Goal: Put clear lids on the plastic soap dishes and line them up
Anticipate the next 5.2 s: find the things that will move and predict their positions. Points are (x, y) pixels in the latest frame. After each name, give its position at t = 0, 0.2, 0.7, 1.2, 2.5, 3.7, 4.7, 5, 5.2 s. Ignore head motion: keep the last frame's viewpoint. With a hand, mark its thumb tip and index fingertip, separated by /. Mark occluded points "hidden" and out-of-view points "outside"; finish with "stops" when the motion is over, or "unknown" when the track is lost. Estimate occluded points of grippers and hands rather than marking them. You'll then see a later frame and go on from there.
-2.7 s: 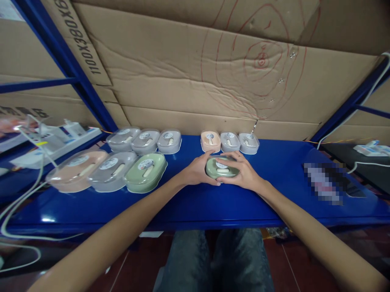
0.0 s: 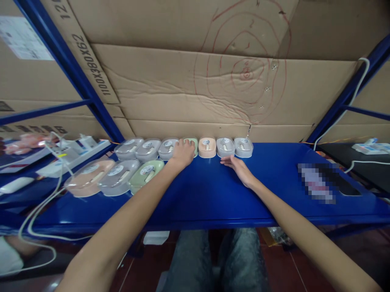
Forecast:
gray soap dish: (244, 148) (244, 148) (244, 148) (260, 147) (229, 176) (217, 175) stops
clear lid with round sticker: (244, 144) (244, 144) (244, 144) (260, 144) (228, 171) (217, 167) (241, 162) stops
peach soap dish: (207, 148) (207, 148) (217, 147) (226, 147) stops
clear lid with round sticker: (207, 144) (207, 144) (216, 143) (226, 143) stops
left hand: (193, 153)/(192, 146) (195, 154)/(197, 144) (213, 154)/(215, 145) (228, 164)/(228, 146) (230, 178)/(231, 161) (216, 188)/(215, 155) (215, 187)/(217, 163) stops
right hand: (231, 154)/(222, 160) (231, 154)/(221, 160) (233, 154)/(228, 159) (254, 154)/(262, 145) (237, 190)/(228, 166) (217, 183)/(212, 162) (244, 174)/(239, 158) (247, 176)/(240, 157) (249, 177)/(241, 157)

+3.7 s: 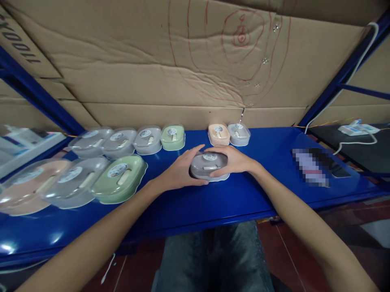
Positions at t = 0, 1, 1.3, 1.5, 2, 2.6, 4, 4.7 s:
gray soap dish: (210, 168) (210, 169) (209, 168) (209, 168) (208, 164) (202, 167) (202, 165) (206, 162)
clear lid with round sticker: (210, 161) (237, 152) (236, 152) (238, 153) (249, 154) stops
left hand: (208, 183)/(206, 145) (207, 182)/(208, 154) (207, 182)/(208, 154) (207, 182)/(208, 154) (209, 179)/(206, 151) (208, 182)/(205, 149) (208, 180)/(202, 144) (207, 180)/(200, 142)
right hand: (210, 178)/(202, 154) (238, 164)/(232, 147) (241, 166)/(233, 145) (243, 167)/(234, 145) (226, 148)/(227, 139) (203, 185)/(198, 156) (202, 180)/(199, 153) (204, 174)/(203, 148)

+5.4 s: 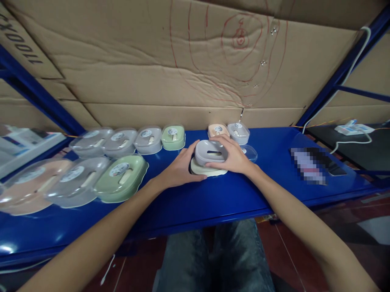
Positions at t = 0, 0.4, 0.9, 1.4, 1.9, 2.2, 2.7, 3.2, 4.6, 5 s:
gray soap dish: (211, 152) (212, 149) (215, 135) (222, 138) (209, 155) (207, 160) (206, 161) (205, 162) (208, 160) (210, 163)
clear lid with round sticker: (248, 152) (248, 152) (248, 152) (248, 152) (248, 152) (248, 152) (248, 152) (248, 152) (237, 139) (209, 156)
right hand: (206, 167)/(208, 141) (207, 160)/(210, 137) (219, 140)/(214, 137) (235, 125)/(217, 135) (206, 165)/(204, 150) (204, 174)/(201, 157) (202, 178)/(199, 157) (202, 177)/(199, 158) (227, 146)/(227, 138) (206, 167)/(201, 147)

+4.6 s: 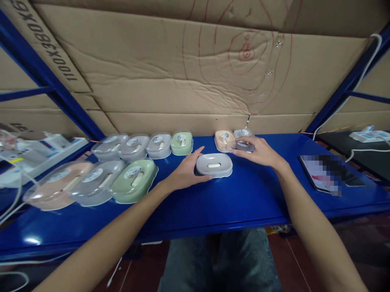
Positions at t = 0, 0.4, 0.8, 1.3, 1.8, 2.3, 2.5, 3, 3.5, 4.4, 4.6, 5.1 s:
gray soap dish: (214, 165) (215, 169) (213, 169) (213, 169) (211, 169) (212, 158) (212, 156) (215, 168) (208, 177) (164, 175) (167, 169) (158, 174)
clear lid with round sticker: (243, 146) (216, 163) (213, 164) (214, 164) (212, 166) (213, 158) (213, 155) (215, 163) (209, 169) (166, 168) (169, 163) (161, 166)
left hand: (213, 178)/(204, 146) (216, 182)/(205, 146) (217, 183)/(205, 147) (217, 182)/(210, 152) (215, 180)/(211, 153) (215, 191)/(210, 157) (214, 190)/(210, 156) (217, 183)/(210, 153) (213, 188)/(215, 163) (182, 172)/(173, 167) (183, 167)/(173, 161) (210, 163)/(205, 149)
right hand: (233, 152)/(234, 144) (212, 173)/(208, 153) (210, 176)/(207, 156) (210, 179)/(208, 158) (209, 179)/(207, 157) (223, 157)/(219, 156) (220, 159)/(218, 156) (222, 153)/(219, 156) (220, 151)/(215, 155) (225, 154)/(223, 143) (223, 158)/(221, 142) (221, 155)/(225, 145)

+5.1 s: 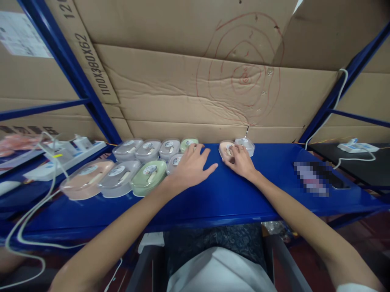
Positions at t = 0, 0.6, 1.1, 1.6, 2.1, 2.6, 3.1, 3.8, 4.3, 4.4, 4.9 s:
peach soap dish: (227, 151) (223, 167) (221, 169) stops
clear lid with round sticker: (227, 148) (223, 164) (221, 166) (222, 167) (223, 165) (232, 152) (230, 157) (235, 154) stops
left hand: (215, 164)/(211, 153) (223, 175)/(224, 158) (222, 180)/(221, 158) (221, 182)/(222, 158) (221, 184)/(219, 151) (222, 185)/(220, 158) (223, 186)/(222, 160) (222, 183)/(220, 159) (219, 183)/(220, 159) stops
right hand: (224, 159)/(227, 151) (222, 176)/(220, 163) (220, 182)/(218, 160) (221, 183)/(218, 159) (224, 176)/(221, 159) (230, 158)/(232, 147) (228, 164)/(227, 152) (232, 161)/(236, 151) (231, 160)/(233, 148) (232, 156)/(232, 145) (217, 182)/(212, 166)

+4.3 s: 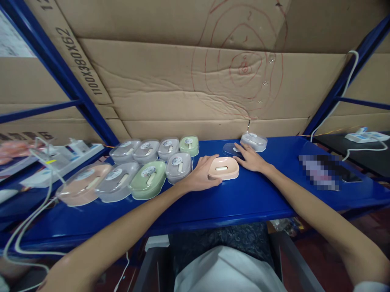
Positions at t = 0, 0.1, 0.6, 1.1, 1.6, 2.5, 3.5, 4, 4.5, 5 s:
peach soap dish: (223, 169) (223, 169) (221, 169) (221, 168) (226, 156) (260, 156) (239, 152) stops
clear lid with round sticker: (233, 148) (233, 148) (219, 144) stops
left hand: (221, 181)/(221, 156) (221, 182)/(220, 156) (221, 182)/(218, 155) (220, 183)/(217, 154) (222, 182)/(213, 150) (222, 181)/(218, 158) stops
right hand: (233, 156)/(234, 144) (234, 153)/(233, 141) (219, 181)/(213, 164) (218, 178)/(214, 161) (225, 164)/(224, 151) (255, 156)/(259, 154) (237, 156)/(235, 151) (221, 182)/(215, 164) (223, 178)/(217, 158) (238, 162)/(235, 150)

